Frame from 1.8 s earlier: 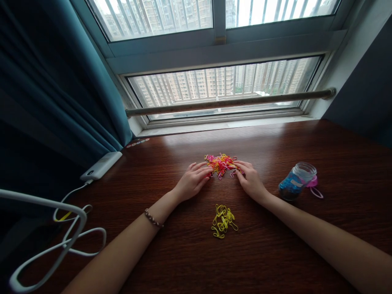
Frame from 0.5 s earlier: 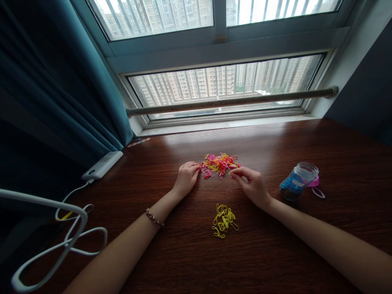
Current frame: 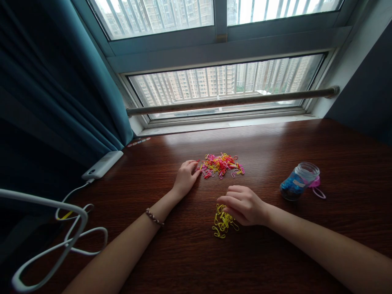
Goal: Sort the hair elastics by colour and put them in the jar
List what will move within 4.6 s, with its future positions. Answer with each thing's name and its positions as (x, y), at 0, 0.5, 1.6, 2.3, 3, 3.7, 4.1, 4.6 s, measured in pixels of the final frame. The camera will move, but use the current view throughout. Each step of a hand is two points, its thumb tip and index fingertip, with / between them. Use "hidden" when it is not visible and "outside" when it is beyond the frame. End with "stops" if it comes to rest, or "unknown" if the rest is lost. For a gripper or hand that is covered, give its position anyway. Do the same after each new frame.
yellow hair elastic: hidden hidden (199, 166) (202, 166) (238, 236) stops
yellow hair elastic: hidden hidden hidden hidden (244, 176) (240, 171) (238, 168) (222, 207)
left hand: (200, 170)/(200, 165) (201, 171)/(205, 169) (198, 167)/(200, 165) (199, 167)/(202, 166) (221, 198)/(226, 195) (212, 178)/(214, 171) stops
right hand: (225, 212)/(218, 206) (226, 205)/(222, 205) (241, 170)/(237, 166) (239, 168)/(236, 168) (243, 166)/(239, 165) (244, 178)/(244, 177) (241, 173)/(237, 169) (227, 202)/(222, 202)

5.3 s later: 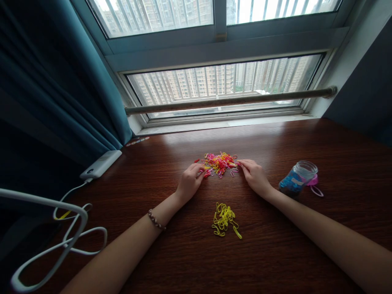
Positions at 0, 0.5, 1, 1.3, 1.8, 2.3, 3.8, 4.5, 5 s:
yellow hair elastic: (205, 169) (216, 179) hidden hidden hidden hidden hidden hidden hidden
yellow hair elastic: hidden (237, 165) (234, 166) (220, 204) hidden hidden hidden hidden hidden
left hand: (205, 172)/(207, 172) (213, 181)/(216, 177) (217, 190)/(221, 189) (210, 175)/(211, 170) (209, 174)/(210, 169) (204, 172)/(207, 171) (202, 168)/(207, 169) (199, 166)/(201, 165) (200, 165)/(202, 164)
right hand: (242, 166)/(236, 162) (241, 164)/(239, 164) (237, 168)/(234, 167) (223, 196)/(218, 194) (228, 180)/(224, 171) (231, 177)/(226, 171) (231, 176)/(225, 182) (218, 173)/(212, 170) (225, 166)/(219, 165)

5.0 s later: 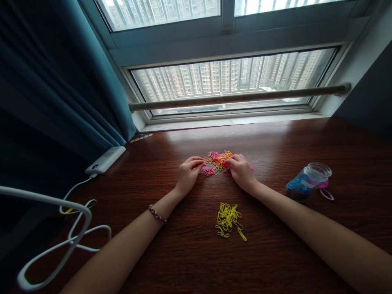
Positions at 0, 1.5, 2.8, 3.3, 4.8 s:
yellow hair elastic: (206, 161) (206, 163) (222, 196) hidden hidden
left hand: (204, 164)/(206, 163) (205, 165)/(207, 165) (218, 193)/(226, 191) (213, 172)/(215, 161) (203, 166)/(204, 165)
right hand: (230, 165)/(223, 164) (227, 168)/(218, 164) (237, 162)/(228, 160) (228, 171)/(220, 174) (220, 186)/(221, 188)

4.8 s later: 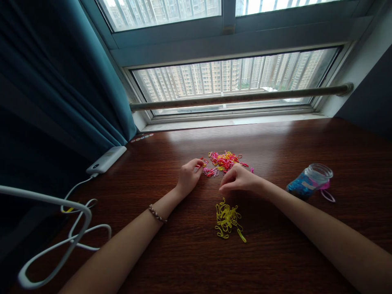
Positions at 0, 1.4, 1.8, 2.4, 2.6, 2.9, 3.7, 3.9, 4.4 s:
yellow hair elastic: hidden (222, 183) (228, 174) (217, 206) (217, 206) (217, 206) (217, 206) (217, 206) hidden
yellow hair elastic: hidden hidden hidden hidden (218, 175) (218, 177) (219, 179) (220, 180) (229, 201)
left hand: (203, 166)/(204, 166) (222, 182)/(226, 171) (222, 181)/(226, 172) (220, 178)/(222, 167) (215, 174)/(217, 171) (216, 178)/(217, 176) (217, 180)/(223, 176) (218, 180)/(222, 176) (229, 201)/(231, 198)
right hand: (220, 187)/(221, 189) (230, 164)/(227, 183) (238, 154)/(232, 170) (247, 149)/(238, 159) (245, 151)/(239, 155) (240, 160)/(238, 156) (237, 156)/(236, 153) (238, 156)/(236, 152) (240, 157)/(236, 153)

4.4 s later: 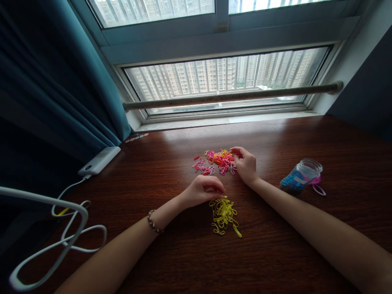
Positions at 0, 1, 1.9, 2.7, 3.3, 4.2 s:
yellow hair elastic: hidden hidden (202, 165) (220, 185) hidden hidden
left hand: (224, 198)/(226, 195) (210, 175)/(215, 165) (200, 166)/(201, 165) (218, 187)/(218, 186) (213, 175)/(215, 167) (205, 168)/(207, 167)
right hand: (235, 155)/(231, 151) (213, 212)/(213, 215) (234, 162)/(234, 156) (232, 157)/(228, 153) (220, 179)/(216, 180) (231, 162)/(222, 160)

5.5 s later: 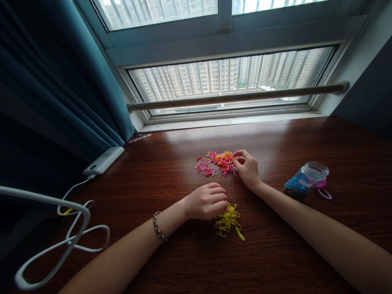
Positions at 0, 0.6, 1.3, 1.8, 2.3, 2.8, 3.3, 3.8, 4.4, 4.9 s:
yellow hair elastic: (232, 157) (231, 156) (213, 204) (213, 204) (213, 204) (213, 204) (213, 204) hidden hidden hidden
yellow hair elastic: hidden hidden hidden hidden (204, 157) (204, 154) (204, 155) (205, 159) (226, 205) hidden
yellow hair elastic: hidden hidden hidden hidden hidden (231, 155) (231, 156) (213, 203) hidden hidden
left hand: (229, 211)/(225, 209) (224, 210)/(225, 211) (204, 158)/(205, 157) (210, 161)/(213, 155) (203, 158)/(204, 157) (204, 158)/(204, 155) (203, 158)/(205, 156) (207, 160)/(207, 160) (234, 206)/(230, 207) (238, 218)/(228, 215)
right hand: (234, 158)/(233, 156) (234, 158)/(233, 155) (217, 203)/(213, 201) (227, 159)/(226, 155) (234, 157)/(231, 157) (234, 156)/(232, 154) (233, 155)/(232, 155) (212, 194)/(215, 202) (231, 161)/(227, 156) (235, 159)/(228, 157)

